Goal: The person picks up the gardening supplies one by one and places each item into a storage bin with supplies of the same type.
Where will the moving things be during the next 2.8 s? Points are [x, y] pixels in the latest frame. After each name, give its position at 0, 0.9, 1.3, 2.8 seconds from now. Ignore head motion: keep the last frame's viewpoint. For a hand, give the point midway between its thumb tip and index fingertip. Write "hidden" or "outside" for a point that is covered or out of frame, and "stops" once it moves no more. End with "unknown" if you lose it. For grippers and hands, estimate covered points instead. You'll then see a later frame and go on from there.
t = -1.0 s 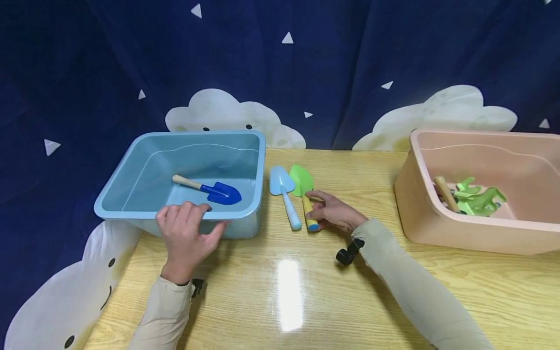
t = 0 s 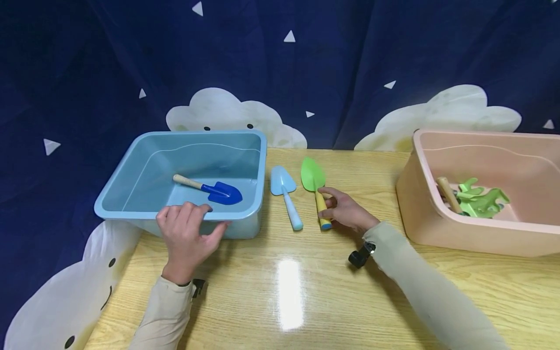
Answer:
green trowel with yellow handle: [317, 191] [309, 172] [300, 172] [263, 112]
right hand: [320, 202] [317, 189] [312, 191] [286, 133]

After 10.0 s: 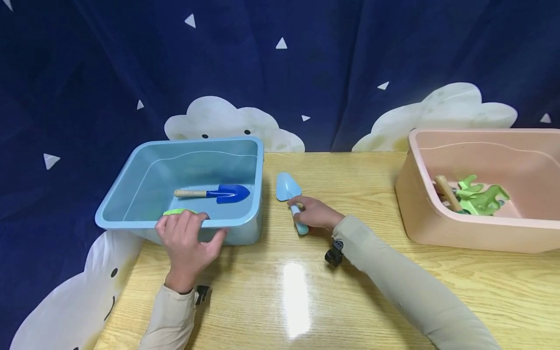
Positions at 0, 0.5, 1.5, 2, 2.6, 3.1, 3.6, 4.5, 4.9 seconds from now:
light blue trowel: [291, 200] [293, 202] [292, 201] [293, 202] [293, 202] [293, 200] [300, 181] [303, 168] [297, 167]
right hand: [293, 210] [294, 211] [296, 209] [296, 211] [296, 212] [298, 211] [305, 194] [312, 186] [307, 185]

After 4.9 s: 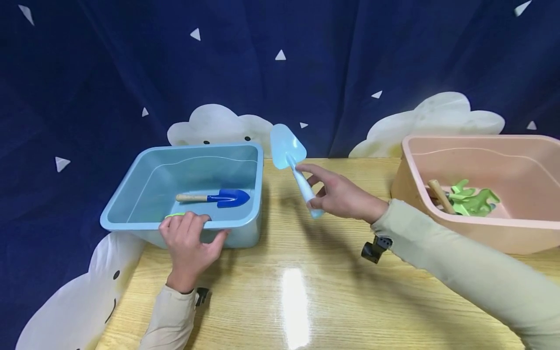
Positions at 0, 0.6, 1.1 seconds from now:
light blue trowel: [296, 169] [282, 157] [260, 146]
right hand: [305, 187] [295, 176] [278, 165]

